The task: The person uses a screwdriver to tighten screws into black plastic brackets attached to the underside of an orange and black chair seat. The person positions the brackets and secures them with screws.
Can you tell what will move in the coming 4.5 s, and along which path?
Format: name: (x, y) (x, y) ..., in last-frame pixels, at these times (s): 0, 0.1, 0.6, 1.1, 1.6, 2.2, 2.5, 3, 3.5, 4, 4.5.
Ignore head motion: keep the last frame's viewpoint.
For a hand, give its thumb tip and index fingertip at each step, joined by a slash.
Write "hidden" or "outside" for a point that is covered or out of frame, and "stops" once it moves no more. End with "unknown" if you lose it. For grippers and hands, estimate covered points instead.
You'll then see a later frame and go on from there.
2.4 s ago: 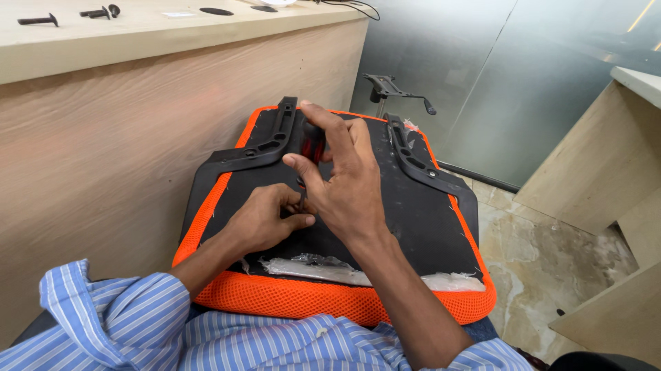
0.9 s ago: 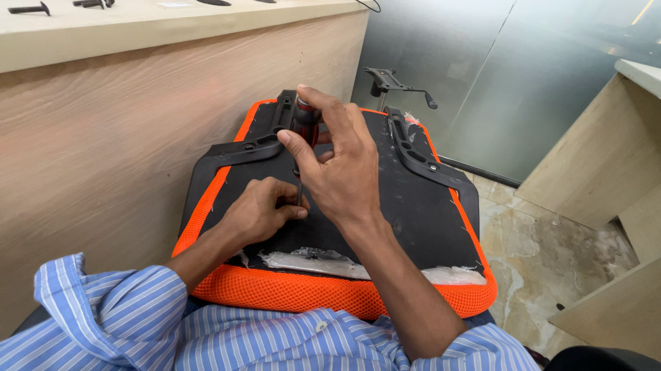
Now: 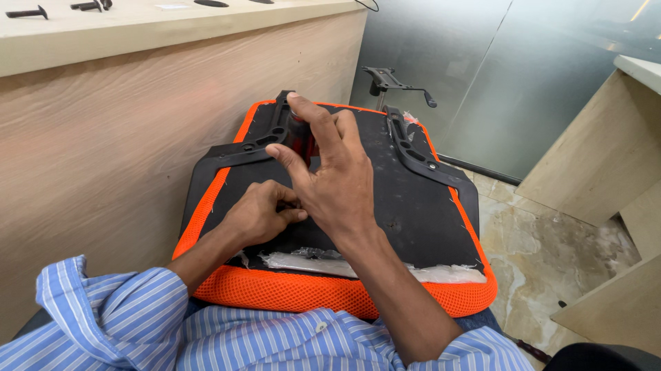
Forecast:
red and black screwdriver: (303, 146) (305, 148) (325, 153) (323, 150) (303, 147) (300, 142) (307, 139) (295, 143) (299, 144) (302, 144) (296, 141)
right hand: (271, 153)/(295, 101) (278, 152)/(303, 105) (300, 142)/(335, 101) (299, 141)/(334, 108) (268, 146)/(303, 100) (266, 137)/(296, 96) (297, 133)/(305, 94) (262, 150)/(287, 102) (276, 140)/(292, 97) (284, 129)/(294, 95) (282, 140)/(291, 78)

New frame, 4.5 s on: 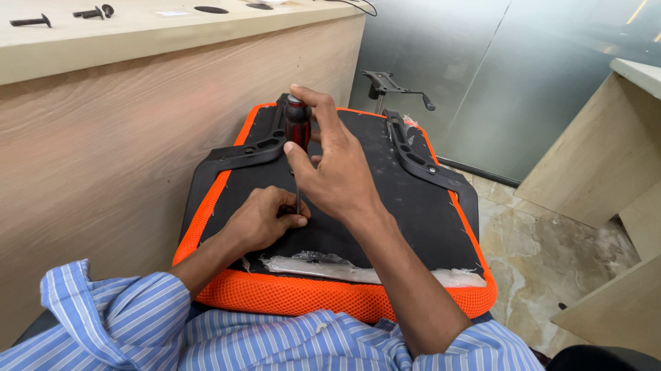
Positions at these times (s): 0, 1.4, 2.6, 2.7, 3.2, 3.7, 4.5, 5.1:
red and black screwdriver: (299, 145) (303, 149) (311, 149) (314, 147) (310, 148) (307, 148) (303, 150) (287, 154)
right hand: (286, 145)/(295, 84) (296, 144)/(296, 97) (279, 144)/(317, 97) (279, 141)/(321, 101) (294, 124)/(310, 95) (287, 123)/(302, 88) (296, 128)/(307, 97) (268, 147)/(280, 111)

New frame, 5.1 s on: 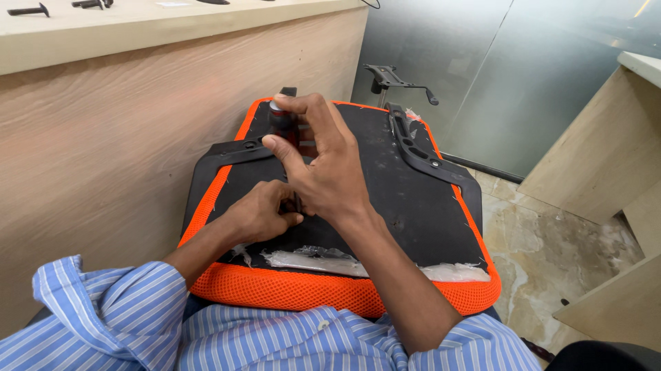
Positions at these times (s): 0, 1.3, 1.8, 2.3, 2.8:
red and black screwdriver: (286, 147) (301, 141) (304, 140) (308, 142) (294, 142)
right hand: (267, 141)/(279, 103) (288, 126)/(299, 94) (294, 123)/(302, 80) (275, 139)/(307, 90) (287, 141)/(279, 89)

